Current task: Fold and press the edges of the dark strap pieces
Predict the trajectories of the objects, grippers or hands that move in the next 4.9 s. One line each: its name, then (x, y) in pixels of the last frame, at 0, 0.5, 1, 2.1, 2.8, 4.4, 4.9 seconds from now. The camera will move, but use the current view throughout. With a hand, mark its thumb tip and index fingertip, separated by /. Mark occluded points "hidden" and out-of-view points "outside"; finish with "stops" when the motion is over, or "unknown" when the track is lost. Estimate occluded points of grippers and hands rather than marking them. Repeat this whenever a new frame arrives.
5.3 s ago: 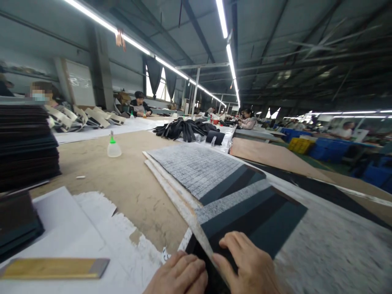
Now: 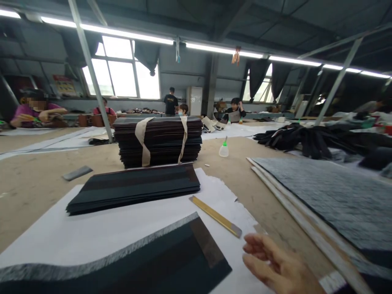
dark teal strap piece with grey edge and brown end: hidden (131, 259) (148, 248) (162, 236) (160, 235) (137, 243) (133, 245)
flat yellow tool with metal ends: (216, 216) (216, 216) (216, 216) (216, 216) (216, 216) (216, 216) (224, 196)
right hand: (250, 252)/(243, 245) (207, 279)/(201, 264) (219, 244)/(209, 244) (209, 231)/(199, 221) (215, 227)/(202, 219) (206, 226)/(193, 220) (239, 205)/(233, 205)

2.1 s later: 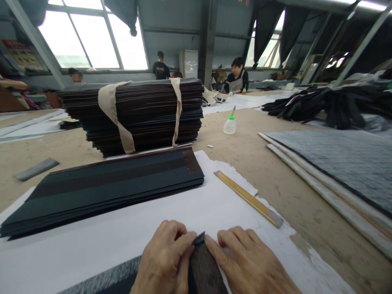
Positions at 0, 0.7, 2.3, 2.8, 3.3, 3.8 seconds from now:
dark teal strap piece with grey edge and brown end: (147, 279) (142, 280) outside outside outside outside
flat yellow tool with metal ends: (248, 198) (248, 198) (248, 198) (239, 191) (241, 184) (251, 210)
left hand: (183, 243)/(197, 236) (191, 250)/(204, 236) (169, 264)/(183, 250) unknown
right hand: (227, 262)/(207, 241) (234, 253)/(212, 239) (220, 252)/(198, 238) (264, 204)/(254, 204) (273, 198)/(258, 197) (218, 249)/(197, 236)

